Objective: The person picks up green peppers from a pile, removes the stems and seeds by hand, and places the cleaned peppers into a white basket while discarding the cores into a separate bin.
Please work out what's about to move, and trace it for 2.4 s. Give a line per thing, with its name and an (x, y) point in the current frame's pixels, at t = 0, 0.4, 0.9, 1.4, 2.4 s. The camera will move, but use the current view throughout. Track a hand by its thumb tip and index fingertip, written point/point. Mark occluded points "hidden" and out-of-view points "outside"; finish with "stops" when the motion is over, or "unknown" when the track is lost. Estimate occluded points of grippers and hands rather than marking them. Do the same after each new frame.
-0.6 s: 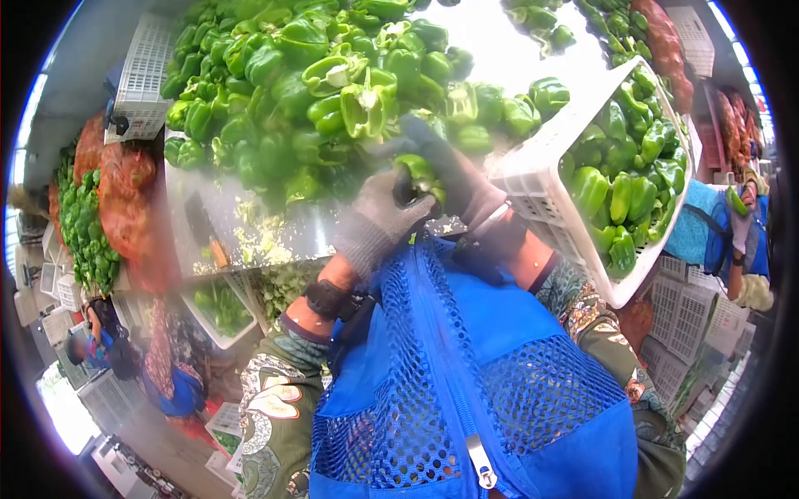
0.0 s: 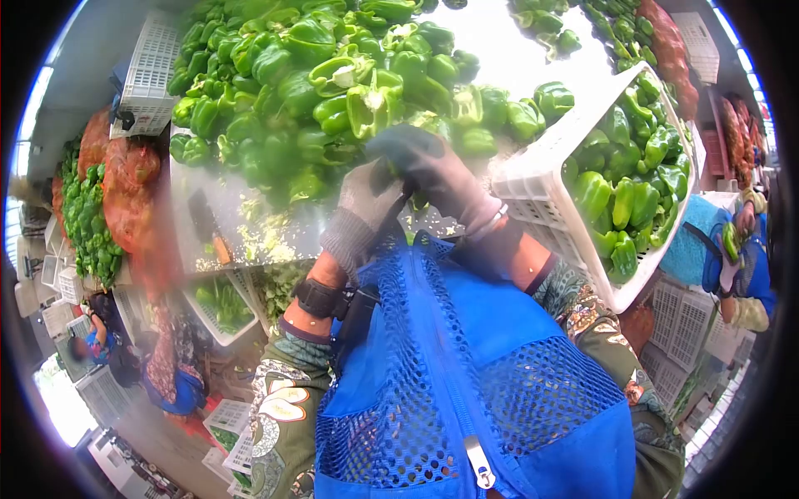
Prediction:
split green pepper: (416, 187) (450, 154) (432, 187) (432, 187) hidden
left hand: (404, 183)/(402, 177) (300, 264)/(289, 242) (354, 242)/(351, 230) (384, 237)/(378, 222) (454, 211)/(452, 149)
right hand: (390, 142)/(376, 145) (490, 67)/(418, 119) (603, 163)/(615, 145) (625, 167)/(628, 147) (479, 131)/(453, 135)

